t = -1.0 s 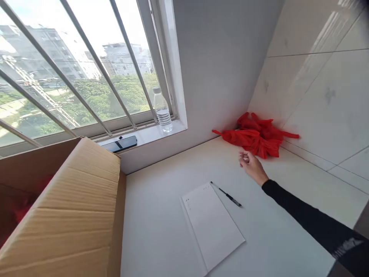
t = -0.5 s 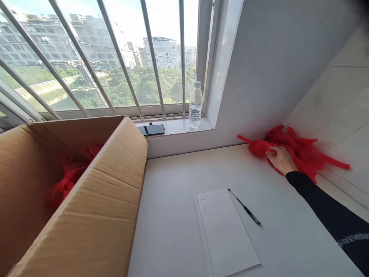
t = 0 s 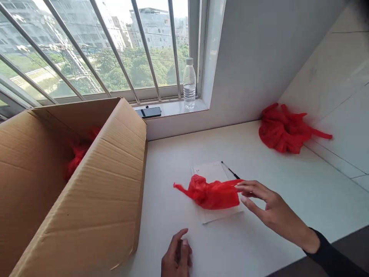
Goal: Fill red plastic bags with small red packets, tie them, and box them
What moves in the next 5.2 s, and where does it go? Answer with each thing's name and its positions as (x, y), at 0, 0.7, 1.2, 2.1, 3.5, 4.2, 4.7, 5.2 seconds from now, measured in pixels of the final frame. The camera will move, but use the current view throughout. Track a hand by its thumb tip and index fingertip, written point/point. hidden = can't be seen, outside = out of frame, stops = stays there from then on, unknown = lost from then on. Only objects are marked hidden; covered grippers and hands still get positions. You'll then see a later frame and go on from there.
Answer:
red plastic bag with packets: (212, 193) (215, 219) (226, 248) (223, 248) outside (221, 258) (226, 257) (231, 255)
right hand: (246, 196)/(239, 187) (228, 223)/(221, 223) (237, 230)/(232, 233) (248, 226)/(246, 231) (237, 262)/(228, 262) (226, 237)/(221, 237) (249, 239)/(245, 249) (246, 235)/(233, 231)

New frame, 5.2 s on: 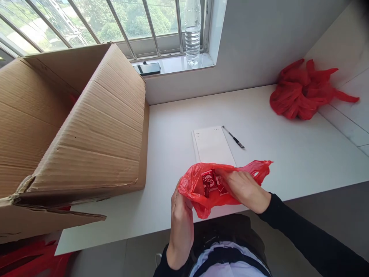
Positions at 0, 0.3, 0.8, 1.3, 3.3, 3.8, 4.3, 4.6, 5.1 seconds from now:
red plastic bag with packets: (212, 186) (210, 186) (207, 185) (210, 185) (237, 190) (231, 188) (233, 187) (217, 184) (214, 189)
right hand: (230, 180)/(220, 177) (228, 176)/(219, 177) (217, 166)/(220, 172) (224, 174)/(222, 179) (236, 201)/(235, 180) (244, 171)/(236, 166) (226, 157)/(216, 150) (218, 184)/(209, 156) (209, 161)/(200, 164)

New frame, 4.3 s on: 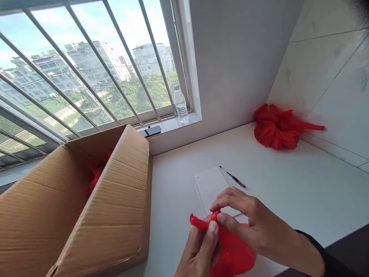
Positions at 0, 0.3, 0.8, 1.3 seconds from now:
red plastic bag with packets: (231, 250) (220, 246) (223, 251) (222, 240)
right hand: (221, 215)/(212, 209) (221, 246)/(209, 213) (212, 216)/(206, 218) (238, 203)/(238, 212)

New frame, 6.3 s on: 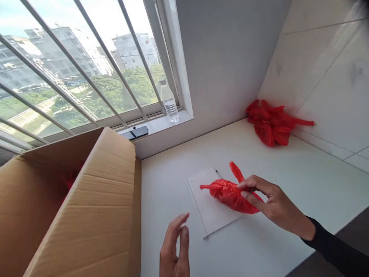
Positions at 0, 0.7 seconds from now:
red plastic bag with packets: (232, 195) (214, 243)
left hand: (189, 224)/(190, 213) (188, 244)/(193, 240)
right hand: (243, 191)/(239, 188) (242, 228)/(240, 228)

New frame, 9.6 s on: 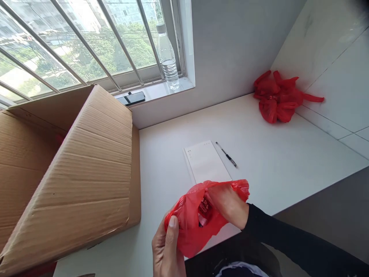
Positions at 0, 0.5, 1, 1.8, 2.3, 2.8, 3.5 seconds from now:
red plastic bag with packets: (201, 215) (205, 212) (207, 239) (220, 236) (213, 229) (210, 220) (205, 214)
left hand: (171, 214)/(175, 211) (177, 222)/(176, 210) outside/(136, 266) (227, 217)/(226, 199) (198, 190)/(208, 200) (194, 205)/(203, 203) (174, 232)/(175, 210)
right hand: (209, 202)/(212, 207) (260, 199)/(253, 176) (291, 223)/(280, 210) (224, 233)/(197, 213) (222, 202)/(224, 210) (204, 186)/(194, 187) (224, 181)/(223, 186)

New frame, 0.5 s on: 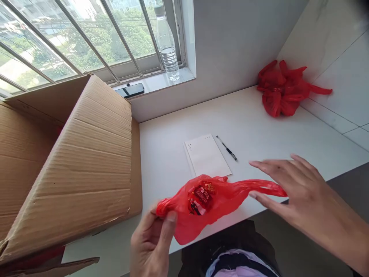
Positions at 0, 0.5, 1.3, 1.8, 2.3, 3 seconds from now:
red plastic bag with packets: (203, 203) (203, 229) (217, 226) (210, 219) (208, 211) (204, 206)
left hand: (175, 212)/(174, 202) (115, 272)/(133, 253) (225, 208)/(224, 191) (196, 182)/(206, 192) (193, 197)/(201, 194) (173, 222)/(174, 201)
right hand: (257, 191)/(251, 168) (288, 214)/(278, 201) (221, 223)/(194, 204) (220, 194)/(221, 201) (202, 178)/(192, 179) (223, 174)/(222, 179)

